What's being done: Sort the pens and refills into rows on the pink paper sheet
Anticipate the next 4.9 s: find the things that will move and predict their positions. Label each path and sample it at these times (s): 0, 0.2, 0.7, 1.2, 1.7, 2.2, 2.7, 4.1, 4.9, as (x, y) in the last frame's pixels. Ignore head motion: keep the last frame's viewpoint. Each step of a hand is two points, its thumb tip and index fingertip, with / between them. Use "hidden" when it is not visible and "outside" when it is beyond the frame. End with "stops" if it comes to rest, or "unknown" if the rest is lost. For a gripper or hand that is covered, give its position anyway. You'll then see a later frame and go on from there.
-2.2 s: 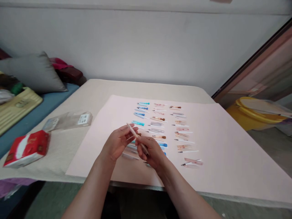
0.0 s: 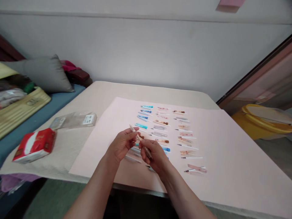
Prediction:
left hand: (137, 133)/(138, 129) (136, 133)/(138, 128) (135, 130)/(135, 130) (134, 130)/(134, 131) (130, 128)/(129, 128) (129, 128)/(130, 128) (136, 132)/(137, 132) (129, 129)/(131, 129) (128, 128)/(129, 128)
right hand: (142, 140)/(140, 147) (143, 139)/(140, 147) (143, 140)/(140, 148) (143, 141)/(141, 143) (146, 140)/(144, 142) (151, 133)/(150, 137) (142, 140)/(146, 149) (144, 144)/(145, 148) (145, 143)/(146, 148)

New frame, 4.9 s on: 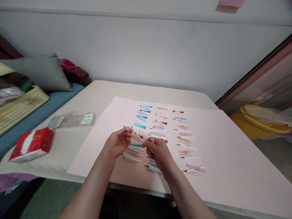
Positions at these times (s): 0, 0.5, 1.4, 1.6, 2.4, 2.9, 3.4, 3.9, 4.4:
translucent white pen front section: (128, 130) (126, 128) hidden hidden hidden (112, 130) (72, 123) stops
white pen refill with dark tip: (141, 139) (143, 138) (144, 136) (145, 136) (143, 136) (142, 136) (129, 138) (116, 127) (116, 131)
left hand: (127, 128)/(128, 128) (125, 127)/(126, 127) (121, 131)/(118, 131) (123, 130)/(119, 128) (118, 130)/(112, 129) (120, 130)/(112, 128) (81, 120)/(76, 119) (77, 119)/(75, 119) (79, 119)/(78, 118)
right hand: (144, 143)/(145, 147) (146, 140)/(147, 144) (146, 138)/(146, 142) (146, 138)/(147, 141) (145, 138)/(145, 143) (144, 139)/(144, 143) (131, 141)/(132, 145) (119, 127)/(121, 128) (118, 126)/(119, 127)

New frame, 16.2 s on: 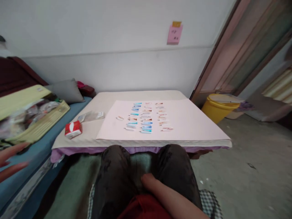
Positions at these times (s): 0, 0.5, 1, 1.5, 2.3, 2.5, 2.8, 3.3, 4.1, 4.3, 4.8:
white pen refill with dark tip: (119, 119) (119, 119) (119, 119) (119, 119) (119, 119) (119, 119) (120, 118) (125, 112) (124, 114) stops

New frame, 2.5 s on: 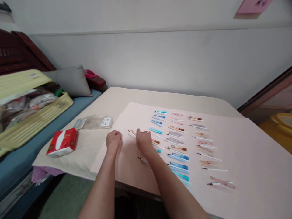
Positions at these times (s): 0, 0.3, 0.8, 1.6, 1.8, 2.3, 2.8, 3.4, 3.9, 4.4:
translucent white pen front section: hidden hidden hidden (129, 132) (129, 131) (133, 130) (134, 125) (138, 126) (137, 127) (114, 128)
white pen refill with dark tip: (133, 134) (132, 134) (143, 129) (141, 137) (141, 137) (141, 136) (144, 132) (144, 131) (144, 133) (124, 129)
left hand: (120, 135)/(122, 136) (124, 135)/(126, 136) (131, 137)/(132, 138) (128, 129)/(126, 129) (128, 129)/(126, 129) (132, 127)/(130, 125) (135, 126)/(135, 123) (141, 128)/(142, 126) (140, 128)/(140, 128) (115, 127)/(114, 126)
right hand: (142, 137)/(139, 135) (143, 138)/(139, 135) (152, 137)/(149, 137) (152, 140)/(151, 145) (151, 140)/(151, 144) (150, 139)/(150, 143) (152, 136)/(151, 140) (151, 135)/(149, 139) (148, 136)/(150, 136) (142, 134)/(142, 137)

